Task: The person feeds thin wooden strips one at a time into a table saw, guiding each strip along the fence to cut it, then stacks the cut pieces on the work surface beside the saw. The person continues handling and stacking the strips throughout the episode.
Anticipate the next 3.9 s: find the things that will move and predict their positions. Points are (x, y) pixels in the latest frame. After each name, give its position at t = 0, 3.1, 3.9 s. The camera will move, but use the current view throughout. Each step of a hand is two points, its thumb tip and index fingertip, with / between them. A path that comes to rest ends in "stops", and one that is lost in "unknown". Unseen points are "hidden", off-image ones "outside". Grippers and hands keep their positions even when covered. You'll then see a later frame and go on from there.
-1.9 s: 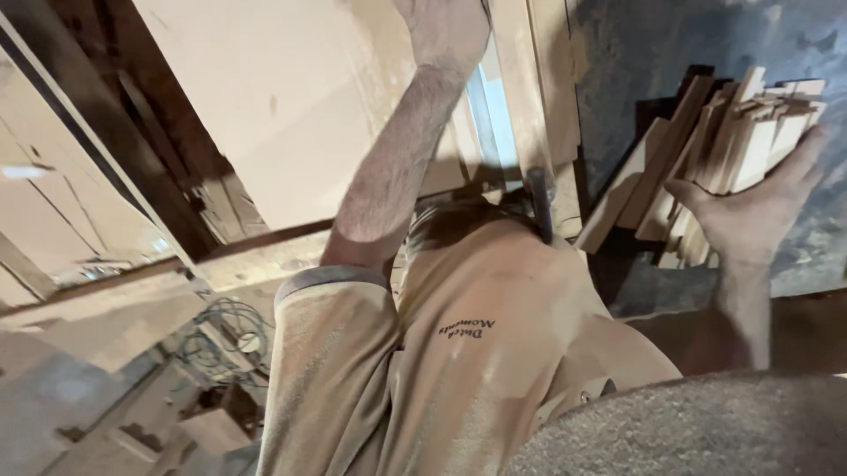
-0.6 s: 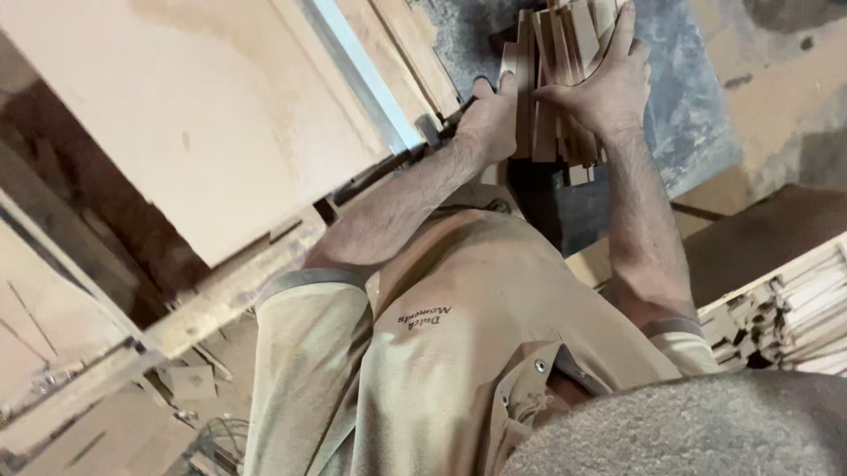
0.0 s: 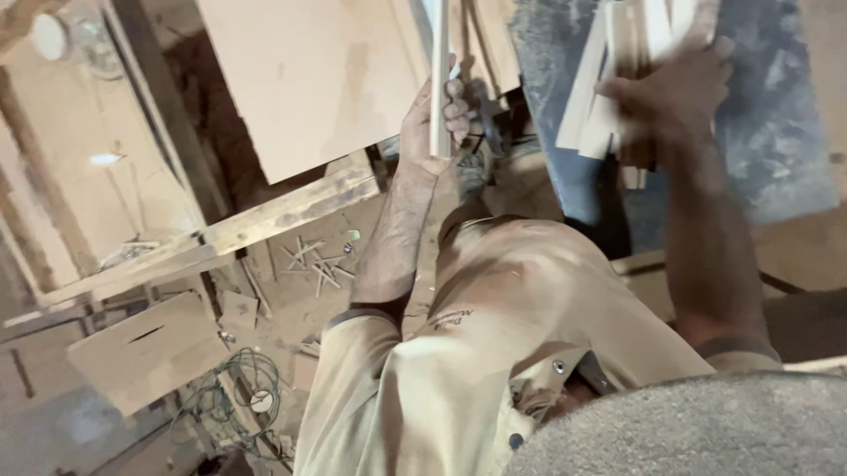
thin wooden strip: hidden (569, 111) (470, 68)
left hand: (438, 84)/(452, 54) (548, 92)/(561, 60) (470, 73)/(469, 60)
right hand: (606, 88)/(714, 27) (602, 103)/(729, 21) (606, 76)/outside

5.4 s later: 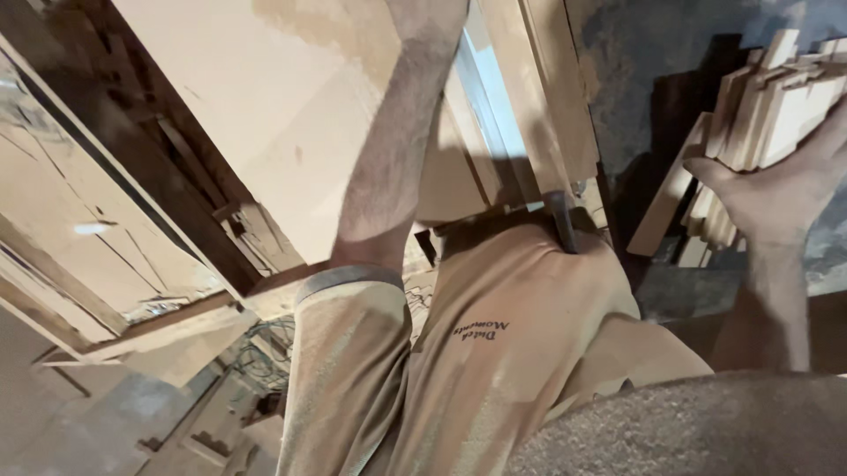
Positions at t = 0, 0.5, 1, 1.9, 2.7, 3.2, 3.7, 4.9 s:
bundle of thin wooden strips: (757, 139) (735, 132) (733, 125) (763, 69) (776, 99) (775, 123) (745, 122) (754, 100)
thin wooden strip: (670, 185) (670, 185) (660, 157) (500, 149) (515, 131) hidden hidden hidden
right hand: (709, 170)/(834, 106) (673, 156)/(834, 99) (678, 127)/(839, 61) (695, 102)/outside (722, 131)/outside (717, 159)/outside (688, 152)/(839, 92) (697, 125)/(721, 108)

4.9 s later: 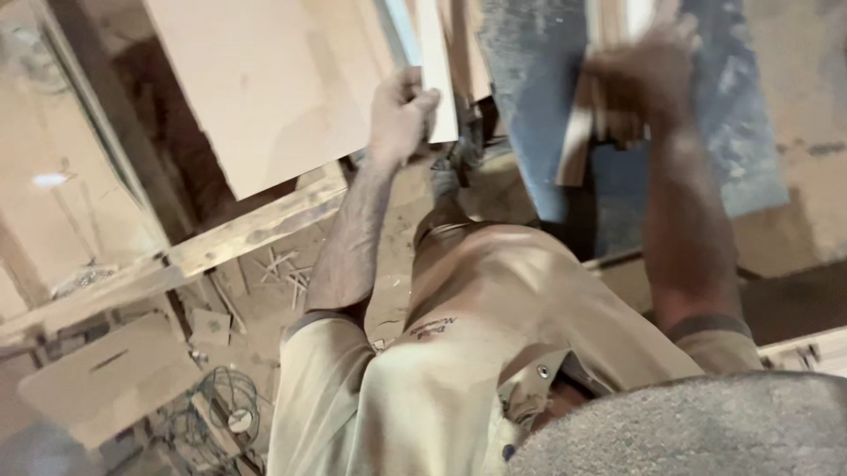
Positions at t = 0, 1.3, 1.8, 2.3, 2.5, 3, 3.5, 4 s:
bundle of thin wooden strips: (622, 46) (654, 50) (660, 52) (642, 56) (634, 43) (619, 68) (624, 69) (618, 48)
thin wooden strip: (435, 69) (443, 98) (444, 92) hidden hidden hidden hidden hidden
thin wooden strip: (577, 132) (577, 132) (577, 132) (577, 132) (577, 132) (577, 132) (569, 131) (438, 71)
left hand: (433, 96)/(432, 84) (438, 101)/(433, 50) (435, 86)/(427, 79) unknown
right hand: (582, 70)/(603, 63) (634, 81)/outside (631, 92)/(669, 28) (605, 96)/(636, 47) (599, 85)/(639, 14) (583, 93)/(675, 24) (579, 65)/(644, 19) (578, 60)/(647, 21)

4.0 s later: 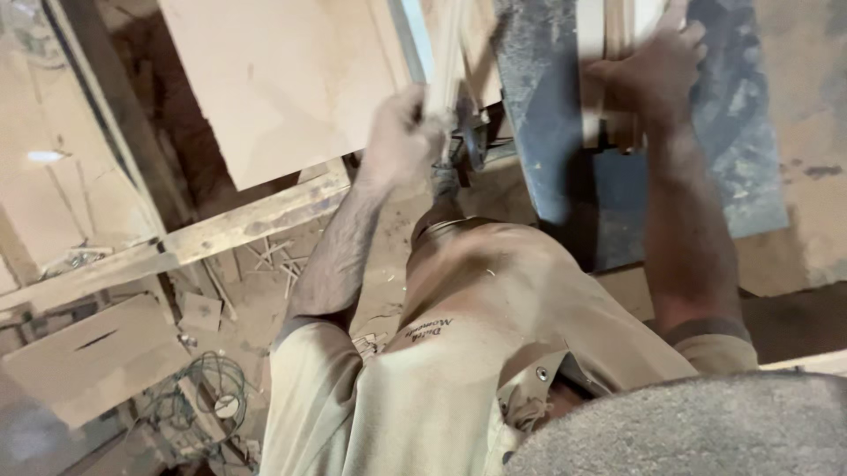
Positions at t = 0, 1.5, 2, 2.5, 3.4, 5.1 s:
bundle of thin wooden strips: (625, 53) (654, 61) (652, 67) (633, 71) (642, 35) (625, 83)
thin wooden strip: (590, 73) (590, 73) (590, 73) (590, 73) (417, 44) hidden
right hand: (585, 63)/(655, 27) (630, 102)/(701, 17) (619, 111)/(698, 34) (602, 93)/(691, 18) (599, 66)/outside (595, 107)/(684, 41)

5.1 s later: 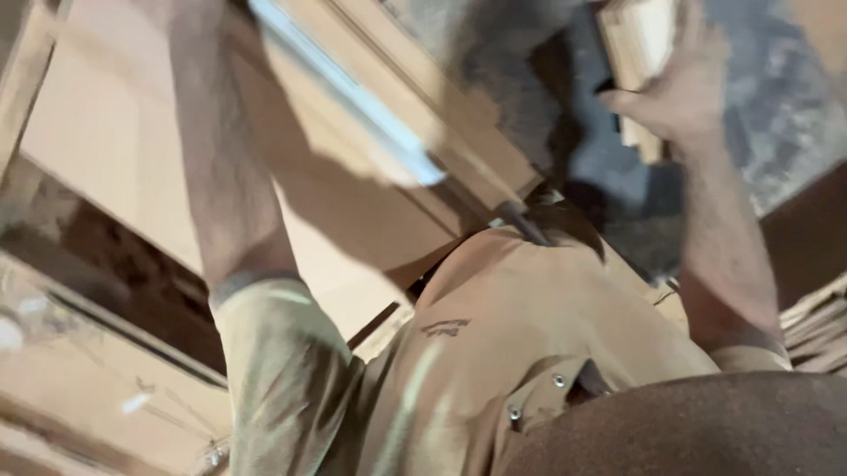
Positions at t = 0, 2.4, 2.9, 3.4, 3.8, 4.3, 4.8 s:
bundle of thin wooden strips: (641, 66) (674, 75) (669, 63) (640, 62) (630, 30) (622, 9) outside
thin wooden strip: hidden (600, 89) (600, 89) (600, 89) (583, 62) (599, 82) (598, 137)
right hand: (615, 100)/(693, 2) (638, 88)/(666, 58) (646, 102)/(694, 36) (618, 80)/outside (595, 59)/outside (581, 60)/outside (605, 43)/outside

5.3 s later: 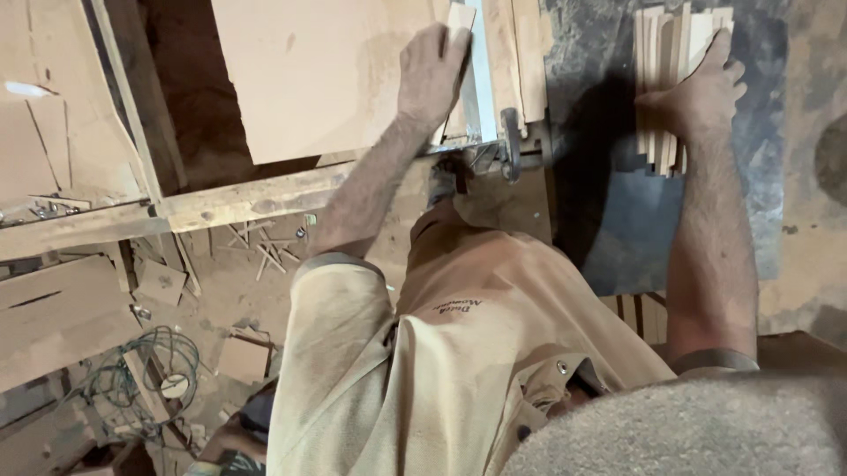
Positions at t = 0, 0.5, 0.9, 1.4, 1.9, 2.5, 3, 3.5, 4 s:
bundle of thin wooden strips: (678, 73) (675, 99) (672, 120) (675, 116) (656, 118) (679, 86) (689, 69) (694, 70) (695, 77)
thin wooden strip: (453, 66) (474, 98) (477, 94) hidden hidden hidden hidden hidden hidden
thin wooden strip: hidden hidden hidden hidden hidden (632, 82) (642, 58) (616, 38) (474, 77)
left hand: (458, 64)/(464, 39) (479, 98)/(475, 61) (469, 102)/(466, 65) unknown
right hand: (636, 105)/(731, 25) (647, 110)/(728, 46) (659, 128)/(721, 76) (652, 153)/(728, 84) (629, 141)/(714, 90) (647, 85)/(754, 25) (643, 70)/(762, 1) (648, 81)/(764, 6) (661, 92)/(761, 23)

